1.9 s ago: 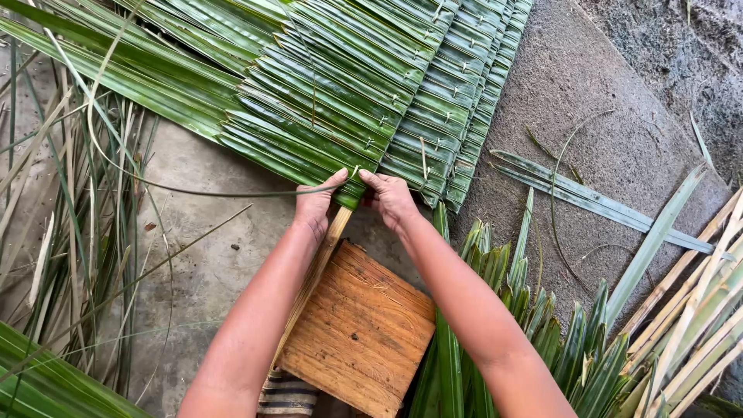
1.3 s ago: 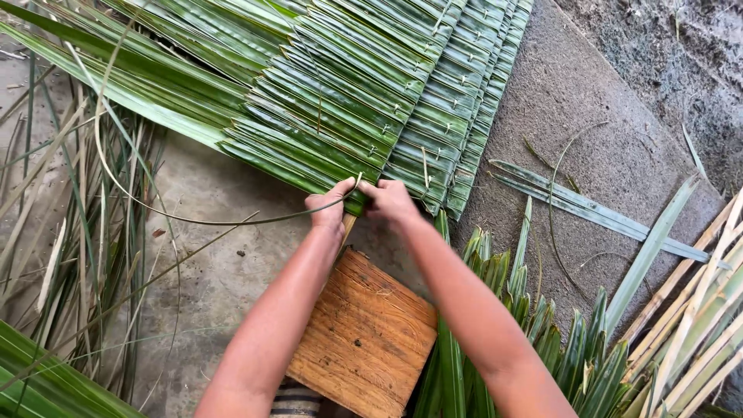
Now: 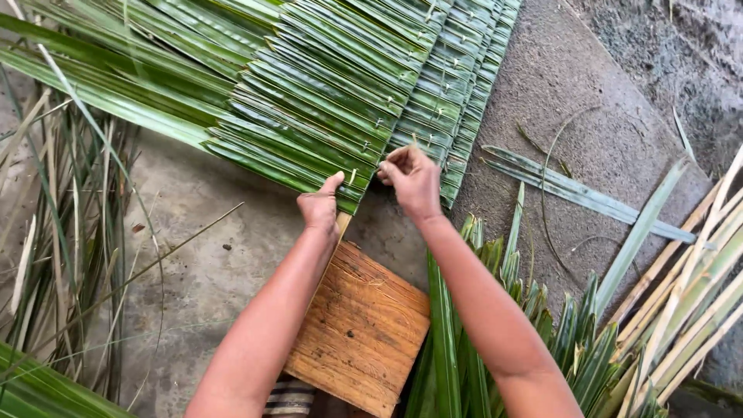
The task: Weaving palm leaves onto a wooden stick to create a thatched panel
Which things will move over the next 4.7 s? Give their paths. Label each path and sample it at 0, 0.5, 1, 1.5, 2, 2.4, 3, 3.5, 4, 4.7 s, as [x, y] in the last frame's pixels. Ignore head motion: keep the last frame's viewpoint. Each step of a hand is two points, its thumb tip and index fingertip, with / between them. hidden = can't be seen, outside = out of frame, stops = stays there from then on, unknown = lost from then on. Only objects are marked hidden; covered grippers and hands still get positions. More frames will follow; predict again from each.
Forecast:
thatched palm panel on a wooden stick: [308, 87] [310, 88] [308, 83] [310, 81] [317, 78] [330, 76] [330, 78] [337, 83] [339, 82] [323, 80]
long thin binding strip: [319, 194] [288, 148] [166, 231] [321, 212] [127, 185] [180, 210] [170, 251] [153, 300] [165, 296] [187, 290]
left hand: [348, 173]/[333, 177] [345, 173]/[331, 179] [345, 169]/[331, 175] [343, 174]/[332, 182] [354, 155]/[339, 167] [354, 158]/[333, 169] [352, 158]/[333, 173] [361, 163]/[342, 175] [361, 165]/[342, 176] [340, 168]/[326, 179]
right hand: [384, 164]/[388, 160] [357, 177]/[359, 176] [355, 174]/[360, 176] [352, 178]/[357, 175] [391, 184]/[389, 175] [350, 179]/[356, 167] [360, 184]/[362, 190] [357, 178]/[359, 185] [355, 189]/[360, 192] [365, 199]/[365, 193]

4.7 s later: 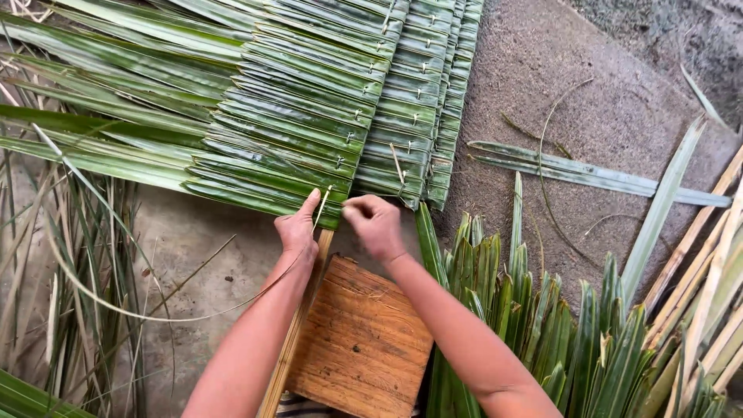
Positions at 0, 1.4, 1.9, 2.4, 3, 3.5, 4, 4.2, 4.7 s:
thatched palm panel on a wooden stick: [288, 107] [260, 75] [259, 78] [262, 78] [265, 80] [286, 87] [294, 78] [298, 78] [299, 82]
long thin binding strip: [163, 319] [316, 271] [383, 246] [376, 282] [356, 220] [293, 207] [336, 237] [336, 235] [220, 170]
left hand: [318, 186]/[310, 198] [305, 173]/[298, 194] [310, 180]/[304, 189] [308, 184]/[302, 190] [334, 182]/[320, 194] [337, 189]/[331, 199] [328, 193]/[318, 200] [334, 189]/[317, 192] [317, 206]/[331, 198]
right hand: [343, 212]/[343, 206] [245, 127]/[234, 108] [289, 171]/[289, 168] [283, 178]/[284, 176] [378, 198]/[375, 184] [329, 256]/[323, 253] [331, 229]/[328, 227] [334, 262]/[325, 264] [290, 247]/[298, 244]

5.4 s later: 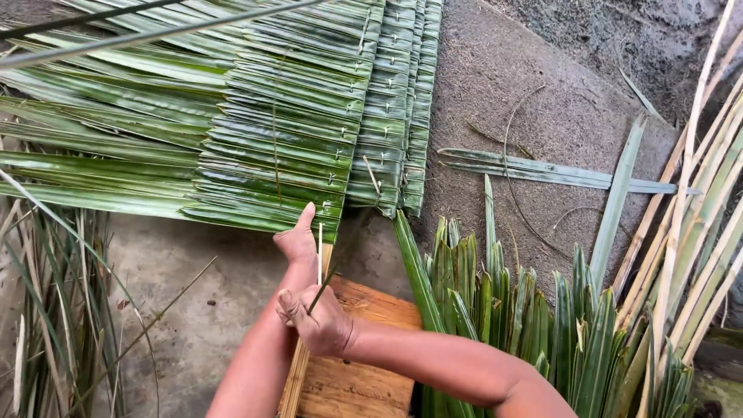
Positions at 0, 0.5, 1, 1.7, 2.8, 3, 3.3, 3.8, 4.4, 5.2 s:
thatched palm panel on a wooden stick: [276, 114] [327, 116] stops
long thin binding strip: [319, 290] [148, 260] stops
long green palm leaves: hidden [475, 321] [491, 390] [495, 392] [523, 384] [521, 381] [522, 376] [523, 377] [528, 379] outside
left hand: [307, 208]/[296, 205] [249, 285]/[248, 268] [88, 308]/[112, 282] [430, 307]/[408, 313] [494, 320]/[484, 307] [504, 325]/[491, 310] [507, 323]/[495, 309] [507, 321]/[492, 306] [513, 326]/[498, 307] outside
right hand: [282, 294]/[298, 328] [410, 279]/[420, 240] [473, 355]/[481, 336] [473, 394]/[482, 372] [497, 353]/[503, 344] [491, 350]/[500, 343] [491, 345]/[499, 341] [492, 347]/[501, 346] [492, 347]/[500, 345] [521, 411]/outside

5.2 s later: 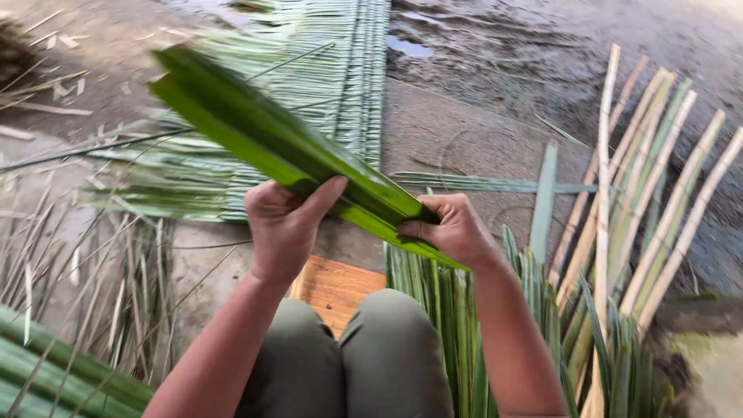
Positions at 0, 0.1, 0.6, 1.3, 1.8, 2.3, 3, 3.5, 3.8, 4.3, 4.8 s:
thatched palm panel on a wooden stick: [296, 104] [296, 104] [296, 104] [296, 104] [296, 104] [296, 104] [296, 104] [296, 104] [296, 104] [256, 144] [248, 143]
long green palm leaves: [360, 195] [310, 205] [357, 300] [350, 259] [341, 255] [341, 253] [330, 250] [331, 243] [333, 243] [319, 247] [295, 238]
left hand: [342, 188]/[334, 183] [294, 205]/[279, 205] [241, 322]/[246, 326] [274, 244]/[268, 253] [267, 249]/[261, 254] [275, 244]/[269, 258] [292, 233]/[284, 237] [294, 235]/[286, 237] [293, 234]/[285, 238] [295, 234]/[289, 241] [281, 234]/[289, 243]
right hand: [390, 232]/[406, 235] [358, 240]/[377, 236] [313, 311]/[317, 301] [326, 257]/[332, 253] [318, 244]/[321, 243] [317, 246]/[319, 245] [315, 245]/[317, 243] [320, 237]/[318, 234] [321, 247]/[324, 240] [299, 243]/[308, 247] [296, 235]/[300, 236]

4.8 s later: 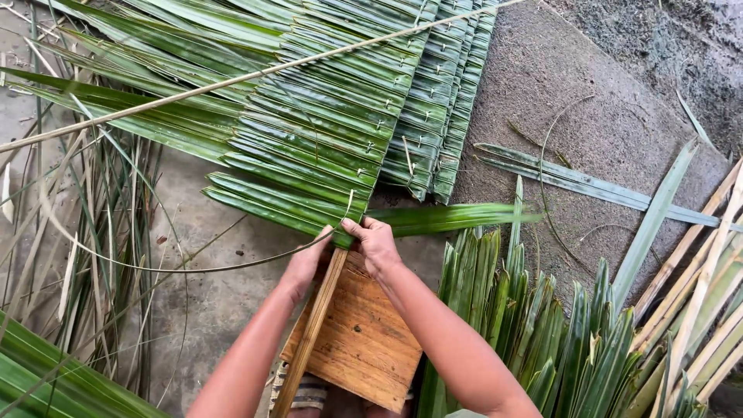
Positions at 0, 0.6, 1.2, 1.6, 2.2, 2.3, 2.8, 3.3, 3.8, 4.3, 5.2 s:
long green palm leaves: [342, 226] [283, 205] [253, 197] [246, 199] [247, 198] [247, 200] [250, 198] [251, 194] stops
left hand: [332, 230]/[334, 232] [164, 182]/[171, 182] [343, 203]/[327, 219] [335, 206]/[323, 217] [334, 210]/[324, 224] [335, 210]/[323, 226] [335, 206]/[325, 225] [337, 196]/[327, 213] [343, 191]/[333, 210] [340, 192]/[326, 212] [346, 186]/[325, 216]
right hand: [343, 220]/[345, 218] [345, 223]/[349, 221] [342, 220]/[344, 218] [346, 217]/[349, 215] [345, 203]/[364, 203] [355, 206]/[369, 205] [342, 241]/[343, 244] [352, 229]/[349, 239] [354, 228]/[348, 235] [365, 214]/[362, 206] [366, 215]/[362, 208]

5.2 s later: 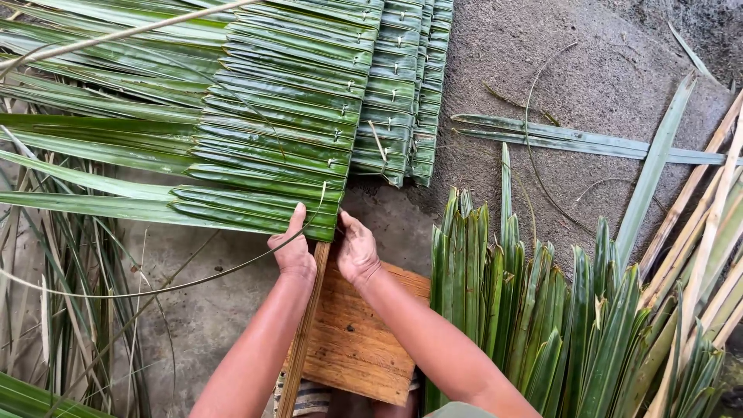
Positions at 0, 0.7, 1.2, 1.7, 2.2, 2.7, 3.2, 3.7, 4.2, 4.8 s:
long thin binding strip: [99, 296] [99, 296] [99, 296] [99, 296] [99, 296] [99, 296] [99, 296] [99, 296] [99, 283] [179, 181]
left hand: [311, 188]/[295, 222] [315, 190]/[303, 219] [316, 187]/[308, 215] [318, 186]/[306, 216] [318, 186]/[306, 213] [318, 192]/[303, 203] [320, 194]/[306, 207] [314, 196]/[305, 208] [315, 195]/[305, 213] [309, 200]/[297, 210]
right hand: [340, 214]/[336, 207] [338, 219]/[335, 222] [339, 206]/[335, 214] [329, 237]/[335, 229] [341, 207]/[344, 205] [320, 196]/[325, 195] [325, 200]/[328, 200] [312, 166]/[314, 147] [277, 161]/[280, 158] [326, 192]/[329, 191]

